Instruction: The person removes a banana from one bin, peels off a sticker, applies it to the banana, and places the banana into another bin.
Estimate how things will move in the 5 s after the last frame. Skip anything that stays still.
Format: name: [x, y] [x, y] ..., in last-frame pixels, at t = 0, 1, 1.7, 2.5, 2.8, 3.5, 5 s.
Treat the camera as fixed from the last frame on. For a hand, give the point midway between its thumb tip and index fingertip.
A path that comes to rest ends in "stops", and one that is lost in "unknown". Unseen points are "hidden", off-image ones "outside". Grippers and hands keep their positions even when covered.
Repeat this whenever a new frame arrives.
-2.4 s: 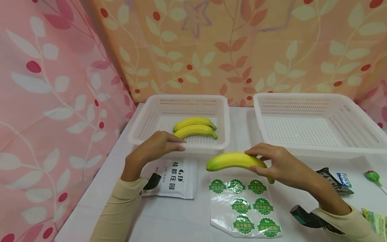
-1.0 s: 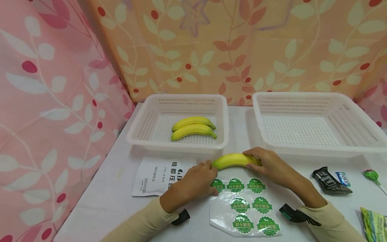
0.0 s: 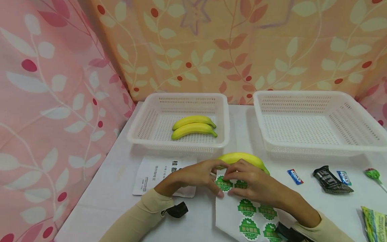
yellow banana: [241, 158] [241, 158] [241, 158] [240, 160] [241, 161] [242, 163] [245, 167]
round green sticker: [224, 183] [228, 175] [231, 167] [242, 158] [241, 160] [240, 163] [244, 165]
round green sticker: [241, 185] [240, 190] [238, 193] stops
left hand: [229, 182] [226, 187] [227, 171] [240, 160] [240, 161] [238, 163] [255, 162]
right hand: [226, 190] [233, 181] [236, 176] [246, 160] [246, 162] [242, 166] [252, 173]

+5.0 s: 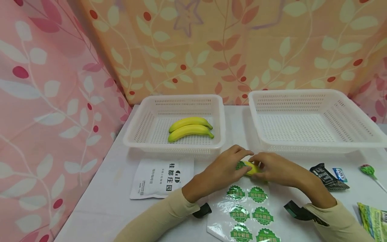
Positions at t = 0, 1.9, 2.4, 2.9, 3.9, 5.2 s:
yellow banana: [242, 167] [294, 119] [291, 132] [290, 137] [284, 136] [284, 136]
round green sticker: [241, 165] [296, 117] [292, 131] [290, 135] stops
left hand: [252, 162] [265, 139] [265, 139] [264, 139] [265, 156] [193, 147]
right hand: [249, 172] [311, 125] [307, 138] [303, 137] [287, 137] [275, 132]

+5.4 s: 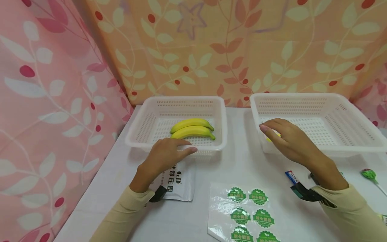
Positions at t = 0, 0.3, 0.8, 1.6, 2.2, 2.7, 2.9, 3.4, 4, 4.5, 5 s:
yellow banana: [193, 131] [193, 131] [193, 131] [193, 131] [192, 140] [191, 139] [189, 129] [206, 117] [234, 159] [240, 167] [239, 165]
left hand: [193, 149] [192, 149] [191, 149] [191, 149] [190, 149] [190, 149] [190, 148] [190, 149] [191, 149] [193, 148] [212, 176]
right hand: [261, 128] [231, 124] [193, 124] [192, 127] [193, 140] [195, 140] [196, 131] [221, 123] [248, 162] [250, 170] [248, 166]

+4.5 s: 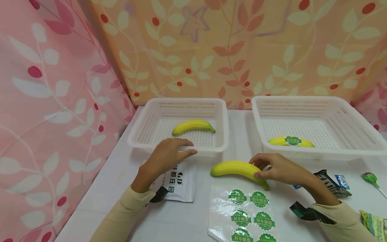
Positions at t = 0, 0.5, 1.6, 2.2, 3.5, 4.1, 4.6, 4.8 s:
round green sticker: [237, 197] [237, 197] [237, 197] [235, 190] [242, 171] [236, 171] [238, 167] [239, 162]
glossy sheet of green stickers: [242, 218] [242, 218] [242, 218] [239, 210] stops
left hand: [194, 149] [213, 177] [231, 194] [233, 190] [232, 187] [231, 173] [231, 168] [232, 165]
right hand: [251, 172] [249, 167] [250, 165] [241, 192] [249, 177] [243, 182] [244, 169] [245, 165]

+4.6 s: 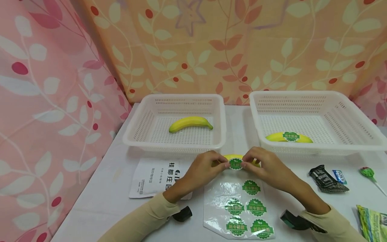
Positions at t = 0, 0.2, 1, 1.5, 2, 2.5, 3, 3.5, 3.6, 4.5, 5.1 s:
yellow banana: [237, 159] [236, 162] [237, 163] [238, 163] [239, 164] [238, 165] [241, 167] [241, 168] [241, 168] [302, 124] [291, 113]
round green sticker: [236, 164] [237, 159] [235, 161] [235, 162] [236, 164] [236, 165] [239, 166] [238, 167] [239, 167] [306, 123] [291, 111]
left hand: [229, 166] [230, 162] [233, 162] [233, 161] [234, 165] [233, 167] [250, 164] [263, 141] [263, 140] stops
right hand: [242, 166] [243, 162] [242, 164] [236, 164] [237, 167] [238, 167] [246, 173] [248, 173] [250, 173] [317, 131] [303, 118]

